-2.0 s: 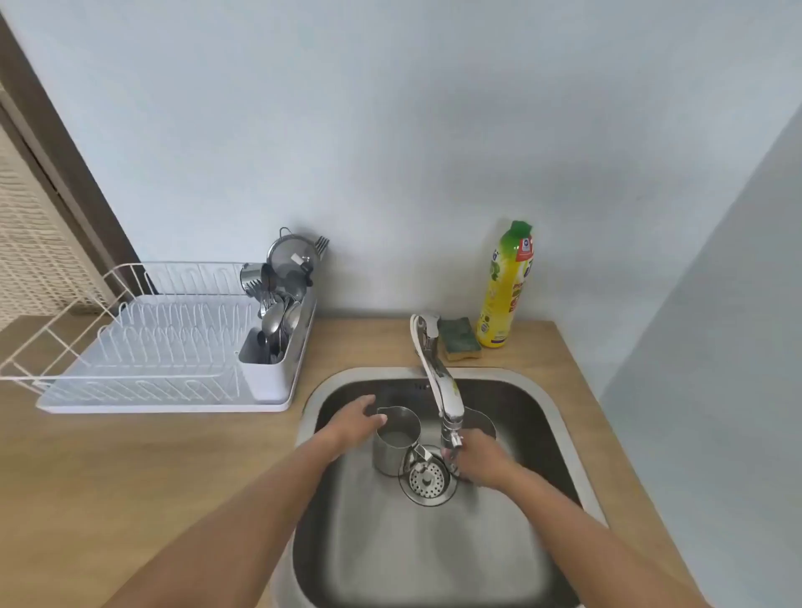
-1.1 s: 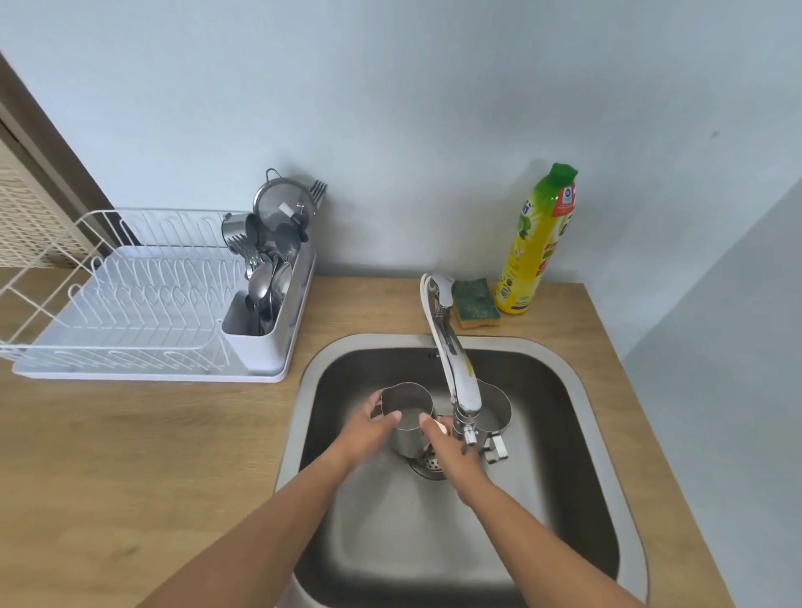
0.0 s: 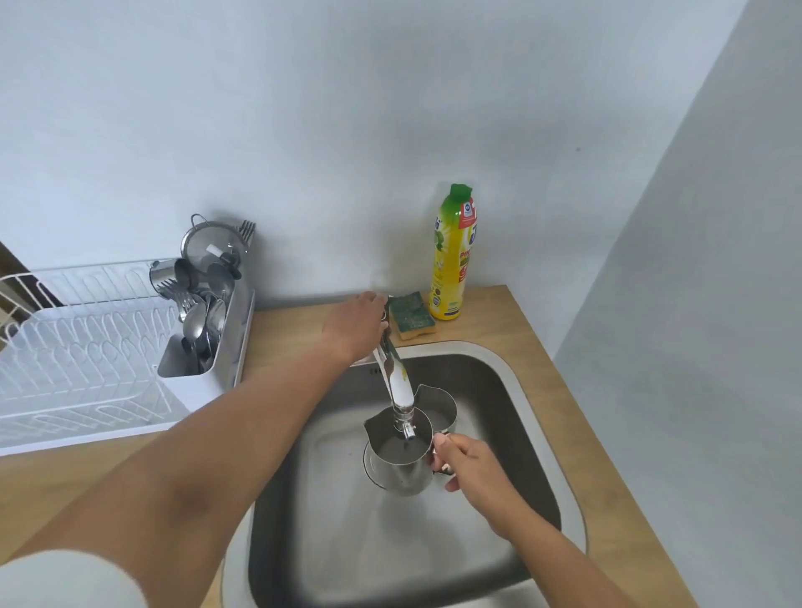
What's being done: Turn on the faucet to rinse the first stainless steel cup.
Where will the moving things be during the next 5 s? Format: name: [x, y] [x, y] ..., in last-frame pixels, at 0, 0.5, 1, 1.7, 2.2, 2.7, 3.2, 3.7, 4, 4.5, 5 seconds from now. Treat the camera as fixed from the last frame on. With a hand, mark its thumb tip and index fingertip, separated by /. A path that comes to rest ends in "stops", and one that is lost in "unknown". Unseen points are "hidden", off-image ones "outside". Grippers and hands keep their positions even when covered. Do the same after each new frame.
stainless steel cup with spout: [402, 449] [400, 454] [401, 461] [399, 473] [410, 490] [409, 505] [418, 509] [434, 488] [436, 495] [405, 475] [405, 464]
left hand: [385, 319]/[382, 295] [372, 311]/[379, 296] [380, 308]/[381, 282] [404, 529]/[394, 463] [422, 511]/[393, 452] [415, 495]/[399, 472] [418, 450]/[426, 491] [455, 504]/[431, 461] [441, 496]/[422, 443] [410, 511]/[394, 443] [407, 504]/[391, 439]
right hand: [436, 434]/[438, 468] [436, 439]/[436, 472] [437, 443]/[439, 478] [429, 458]/[426, 480] [445, 458]/[440, 472] [442, 461]/[437, 471] [450, 459]/[459, 488] [462, 448]/[467, 475] [463, 448]/[466, 473] [440, 454]/[437, 463] [438, 445]/[434, 452]

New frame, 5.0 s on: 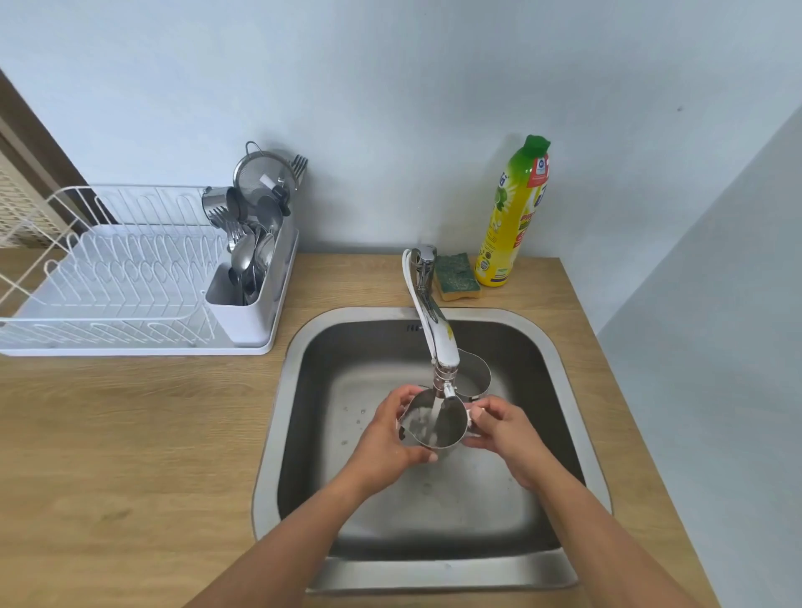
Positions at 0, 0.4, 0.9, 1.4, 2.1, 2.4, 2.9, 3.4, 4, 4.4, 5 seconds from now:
stainless steel cup with spout: [435, 422] [438, 427] [440, 437] [437, 438] [423, 446] [426, 458] [434, 460] [435, 424] [425, 445] [429, 435] [430, 444]
left hand: [434, 460]/[426, 396] [435, 467]/[429, 402] [436, 469]/[431, 402] [432, 456]/[431, 397] [416, 405]/[419, 428] [412, 411]/[413, 447] [424, 444]/[417, 441] [433, 456]/[412, 409] [424, 448]/[396, 416] [423, 450]/[402, 414] [421, 438]/[405, 411]
right hand: [470, 410]/[466, 416] [473, 418]/[467, 426] [477, 421]/[469, 428] [476, 420]/[468, 426] [462, 423]/[461, 437] [462, 429]/[467, 446] [456, 428]/[461, 435] [473, 425]/[474, 428] [463, 421]/[460, 425] [468, 419]/[464, 421] [470, 422]/[469, 430]

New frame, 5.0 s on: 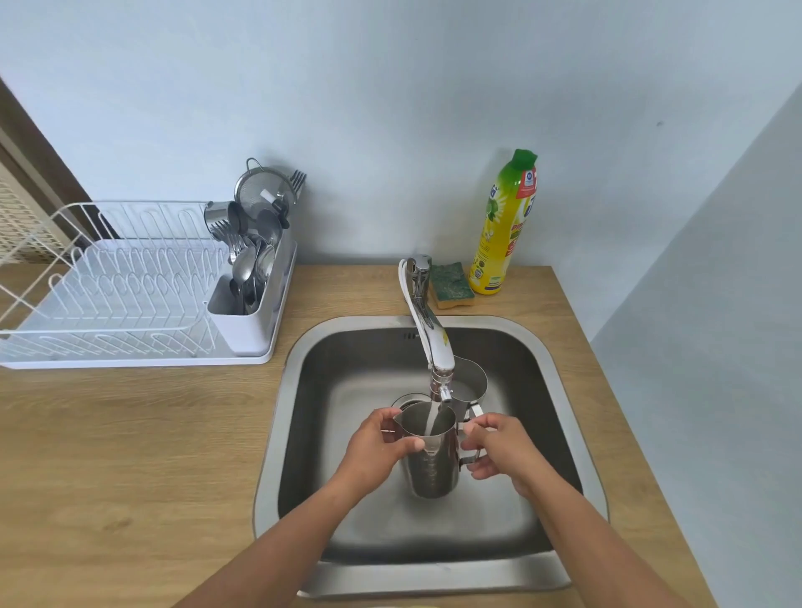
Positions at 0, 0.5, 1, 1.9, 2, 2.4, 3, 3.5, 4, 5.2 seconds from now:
stainless steel cup with spout: [429, 449] [425, 450] [424, 460] [444, 443] [438, 435] [426, 427] [416, 430] [433, 430] [429, 426] [428, 437]
left hand: [419, 443]/[404, 417] [414, 409]/[406, 419] [409, 405]/[407, 441] [431, 464]/[421, 419] [428, 458]/[418, 408] [421, 447]/[408, 402] [411, 450]/[398, 404] [425, 449]/[412, 404] [422, 443]/[411, 398] [426, 429]/[415, 394]
right hand: [467, 426]/[466, 434] [466, 418]/[466, 429] [460, 421]/[466, 442] [474, 426]/[477, 435] [474, 425]/[474, 432] [468, 415]/[463, 418] [454, 426]/[452, 431] [471, 422]/[469, 424] stops

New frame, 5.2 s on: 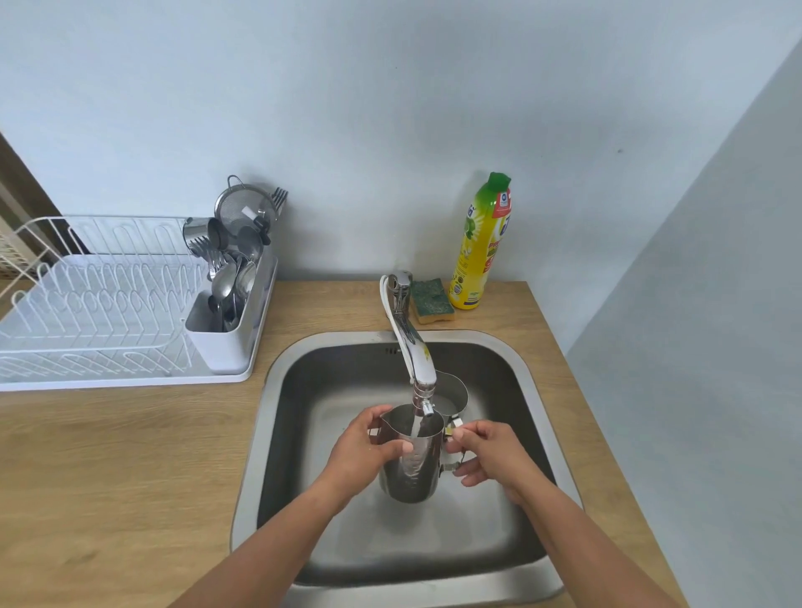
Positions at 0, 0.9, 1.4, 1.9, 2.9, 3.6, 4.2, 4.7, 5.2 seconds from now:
stainless steel cup with spout: [411, 453] [408, 478] [415, 477] [426, 482] [388, 447] [399, 447] [407, 448] [402, 458] [402, 465]
left hand: [409, 445]/[398, 409] [397, 431]/[379, 424] [398, 425]/[394, 434] [418, 467]/[403, 444] [401, 453]/[379, 406] [402, 451]/[383, 416] [404, 454]/[387, 417] [400, 443]/[382, 418] [397, 423]/[386, 443]
right hand: [456, 432]/[452, 439] [448, 442]/[451, 464] [449, 433]/[455, 455] [454, 435]/[456, 451] [430, 438]/[420, 449] [441, 429]/[436, 437] [446, 428]/[445, 436] [441, 426]/[445, 435] [441, 430]/[444, 448]

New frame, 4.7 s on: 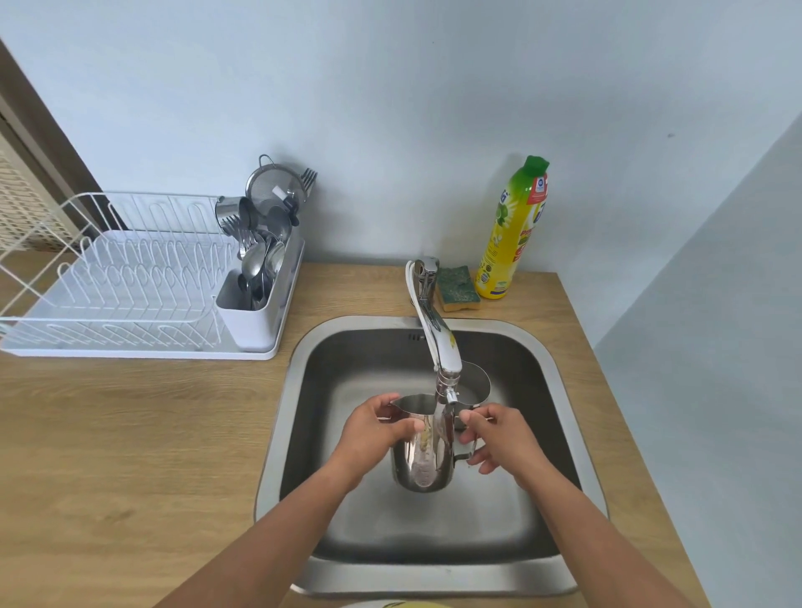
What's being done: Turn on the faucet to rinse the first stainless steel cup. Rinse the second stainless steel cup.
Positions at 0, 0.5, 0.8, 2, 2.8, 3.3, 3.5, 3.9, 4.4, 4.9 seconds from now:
stainless steel cup with spout: [422, 444] [422, 451] [417, 467] [366, 410] [364, 390] stops
stainless steel cup with spout: [469, 391] [469, 391] [469, 391] [469, 391] [465, 395] [452, 426] [439, 441] [434, 439] [428, 422] [430, 439]
left hand: [421, 429]/[403, 404] [419, 409]/[407, 428] [410, 412]/[413, 446] [373, 425]/[364, 373] [361, 402]/[357, 355] [379, 402]/[342, 354] [388, 395]/[366, 352] [428, 470]/[417, 404] [419, 442]/[413, 393] [428, 454]/[414, 404]
right hand: [463, 415]/[466, 424] [463, 419]/[464, 436] [454, 434]/[459, 453] [484, 421]/[484, 415] [466, 419]/[473, 430] [479, 443]/[474, 451] [475, 450]/[468, 457] [477, 444]/[470, 450] [467, 430]/[460, 438] [471, 434]/[466, 440]

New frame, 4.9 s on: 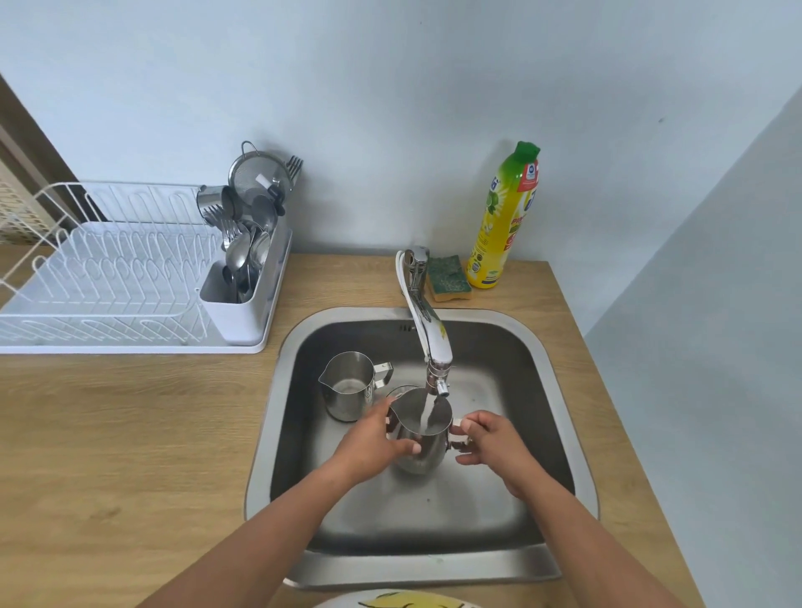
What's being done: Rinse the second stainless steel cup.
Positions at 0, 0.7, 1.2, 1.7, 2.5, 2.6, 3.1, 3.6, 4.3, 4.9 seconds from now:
stainless steel cup with spout: [421, 430] [415, 426] [416, 444] [415, 445] [447, 415] [453, 410] [469, 401] [422, 411] [419, 437] [414, 452]
left hand: [419, 445]/[406, 396] [412, 449]/[402, 396] [416, 425]/[402, 419] [405, 397]/[404, 432] [448, 431]/[428, 394] [453, 430]/[432, 391] [474, 415]/[451, 376] [419, 445]/[404, 396] [430, 444]/[398, 405] [424, 449]/[389, 418]
right hand: [463, 424]/[457, 430] [457, 424]/[451, 430] [457, 412]/[456, 427] [451, 409]/[456, 432] [485, 403]/[480, 415] [492, 403]/[485, 412] [512, 398]/[503, 404] [466, 416]/[461, 424] [462, 416]/[457, 426] [458, 423]/[451, 432]

